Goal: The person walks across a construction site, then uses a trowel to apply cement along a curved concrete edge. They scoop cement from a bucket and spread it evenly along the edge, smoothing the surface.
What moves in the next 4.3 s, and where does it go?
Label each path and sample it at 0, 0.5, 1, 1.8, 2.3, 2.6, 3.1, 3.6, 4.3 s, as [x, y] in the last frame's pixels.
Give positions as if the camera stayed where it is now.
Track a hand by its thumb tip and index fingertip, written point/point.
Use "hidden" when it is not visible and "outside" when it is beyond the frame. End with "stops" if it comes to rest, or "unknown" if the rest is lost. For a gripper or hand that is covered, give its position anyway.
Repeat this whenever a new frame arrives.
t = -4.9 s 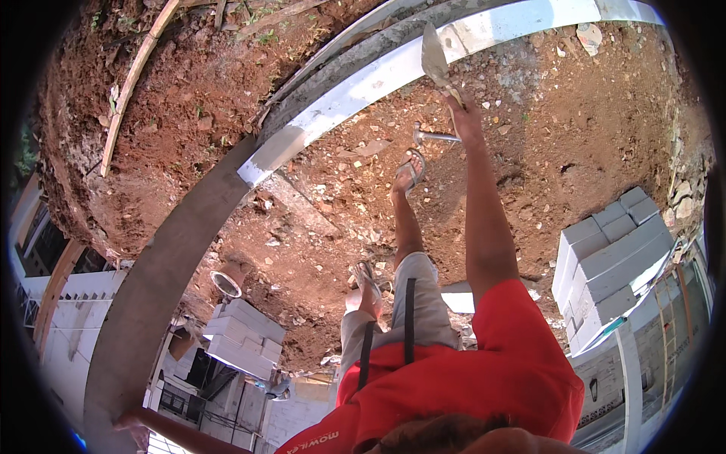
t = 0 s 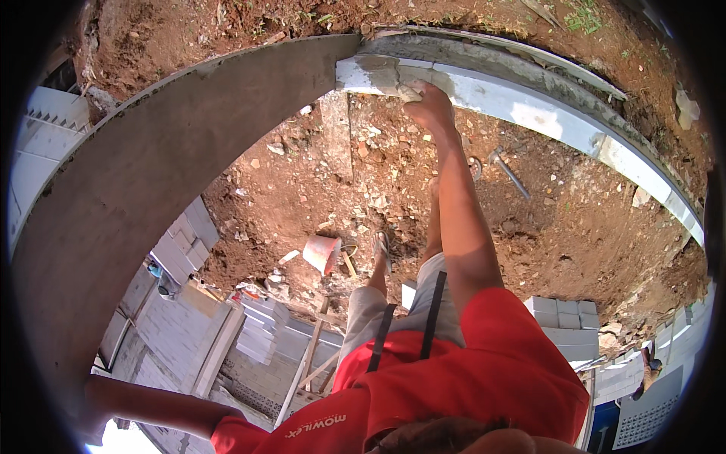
metal trowel with wooden handle: [399, 87] [570, 111] [553, 199] [549, 130] [505, 62] [465, 44] [455, 50] [495, 60] [415, 53]
right hand: [412, 106]/[417, 84] [526, 131]/[526, 137] [529, 226]/[530, 222] [547, 173]/[549, 166] [521, 77]/[527, 68] [478, 56]/[483, 44] [468, 61]/[472, 52] [507, 65]/[514, 68] [421, 52]/[431, 47]

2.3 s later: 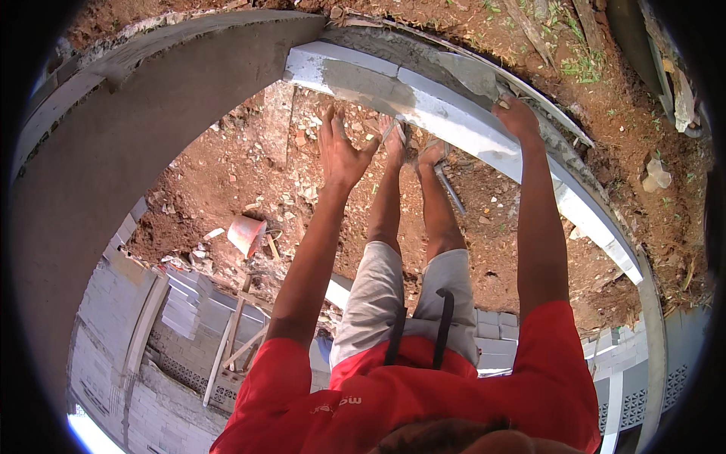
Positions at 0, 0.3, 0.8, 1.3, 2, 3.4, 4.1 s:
metal trowel with wooden handle: [482, 86] [443, 53] [430, 56] [472, 81] [385, 48] [397, 52] [455, 79]
left hand: [375, 138]/[338, 109] [359, 83]/[311, 58] [346, 76]/[311, 58] stops
right hand: [494, 107]/[503, 98] [454, 70]/[464, 59] [441, 72]/[448, 63] [483, 90]/[490, 95] [392, 50]/[405, 46] [404, 53]/[414, 63] [460, 79]/[467, 92]

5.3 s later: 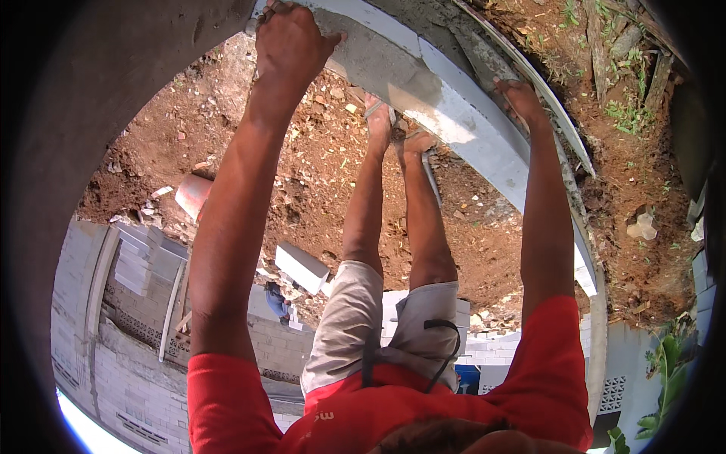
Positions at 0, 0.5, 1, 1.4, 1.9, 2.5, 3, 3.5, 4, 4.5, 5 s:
metal trowel with wooden handle: [490, 75] [496, 91] [527, 127] [535, 142] [581, 157] [633, 214] [537, 194] [357, 79] [363, 72] [402, 84] [452, 134]
left hand: [338, 35]/[296, 17] [338, 35]/[297, 14] [333, 33]/[294, 10] [330, 33]/[288, 8] [340, 32]/[305, 19] [299, 238]/[296, 232] [308, 278]/[312, 274] [315, 275]/[320, 271] [328, 272]/[334, 269] [315, 271]/[321, 269] [318, 271]/[325, 269]
right hand: [497, 82]/[501, 95] [506, 102]/[510, 115] [537, 142]/[538, 155] [546, 155]/[548, 169] [587, 181]/[575, 187] [620, 221]/[609, 225] [539, 212]/[531, 208] [365, 105]/[388, 83] [357, 89]/[375, 77] [394, 95]/[404, 100] [439, 150]/[454, 143]

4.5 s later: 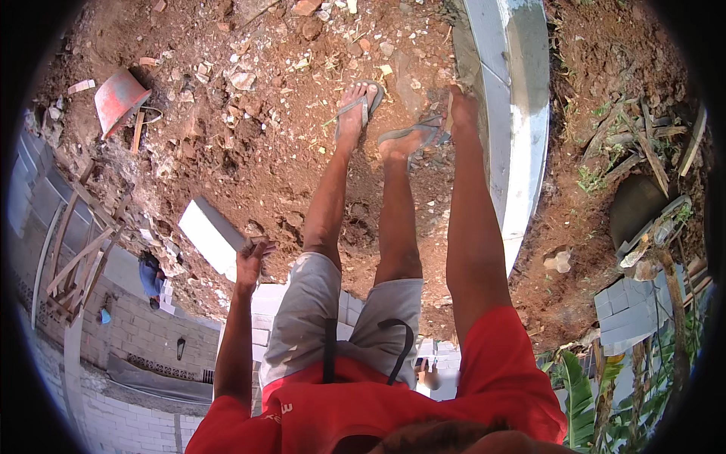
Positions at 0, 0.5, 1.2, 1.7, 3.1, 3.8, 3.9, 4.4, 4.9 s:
metal trowel with wooden handle: [461, 77] [477, 139] [453, 95] [454, 51] [480, 146] [486, 194] [476, 171] [469, 82] [478, 142]
left hand: [263, 239]/[267, 238] [264, 240]/[268, 240] [259, 240]/[263, 242] [262, 243]/[266, 242] [267, 235]/[270, 234] [259, 226]/[261, 226] [262, 227]/[264, 228] [264, 229]/[268, 230] [278, 239]/[281, 238]
right hand: [449, 81]/[449, 90] [463, 146]/[470, 146] [437, 96]/[457, 96] [435, 46]/[448, 52] [479, 168]/[486, 166] [478, 205]/[482, 206] [474, 179]/[479, 178] [462, 93]/[469, 95] [479, 162]/[484, 162]

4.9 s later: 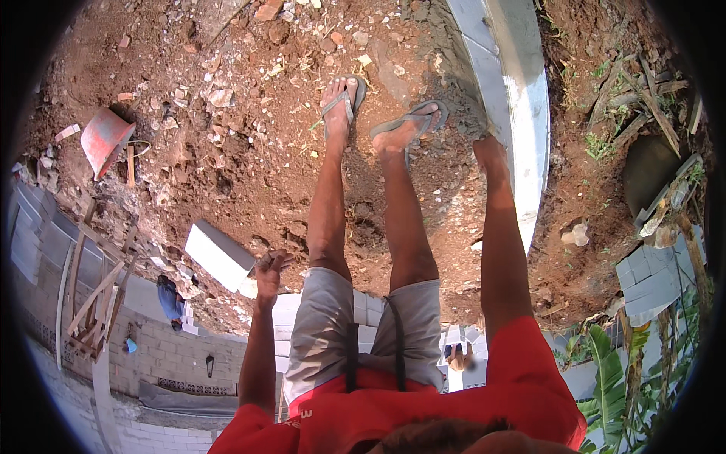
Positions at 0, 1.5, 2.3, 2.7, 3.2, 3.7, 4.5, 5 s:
metal trowel with wooden handle: [473, 120] [481, 211] [486, 199] [481, 170] [448, 75] [616, 227] outside hidden
left hand: [281, 255]/[284, 252] [248, 240]/[246, 242] [260, 246]/[260, 246] [269, 239]/[269, 239] [252, 267]/[250, 265] [263, 270]/[261, 269] [93, 218]/[100, 216] unknown
right hand: [477, 141]/[484, 140] [479, 222]/[478, 228] [477, 205]/[485, 203] [478, 184]/[488, 175] [448, 104]/[469, 95] [585, 210]/[576, 213] outside unknown

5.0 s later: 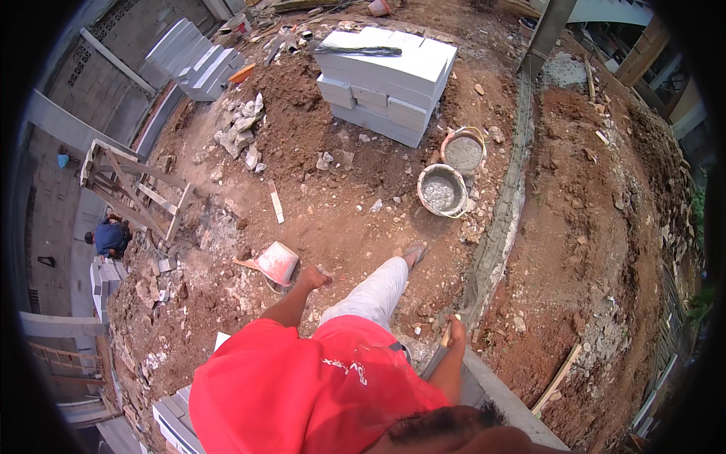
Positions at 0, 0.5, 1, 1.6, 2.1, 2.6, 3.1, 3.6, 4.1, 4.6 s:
metal trowel with wooden handle: [457, 319] [483, 301] [496, 208] [472, 146] [463, 136] [476, 157] [480, 247] [475, 253] [461, 219] [470, 219]
white-rimmed cement bucket: [441, 191] [441, 191] [441, 191] [441, 191] [427, 185] [409, 186] [393, 183] [449, 156] [456, 151] [457, 150]
pink-rimmed cement bucket: [463, 151] [463, 151] [463, 151] [463, 151] [449, 144] [459, 161] [463, 236] [465, 233] [461, 203] [463, 202]
left hand: [331, 280]/[325, 281] [447, 190]/[447, 191] [453, 220]/[443, 215] [456, 223]/[449, 215] [439, 196]/[434, 200] [399, 186]/[399, 190] [394, 182]/[392, 187] [445, 141]/[441, 144] [450, 132]/[446, 134] [427, 193]/[424, 194]
right hand: [446, 316]/[446, 319] [469, 306]/[469, 310] [484, 219]/[485, 225] [468, 136]/[475, 138] [454, 140]/[458, 145] [464, 170]/[464, 174] [467, 244]/[465, 247] [464, 242]/[461, 245] [452, 206]/[447, 206] [460, 207]/[458, 209]

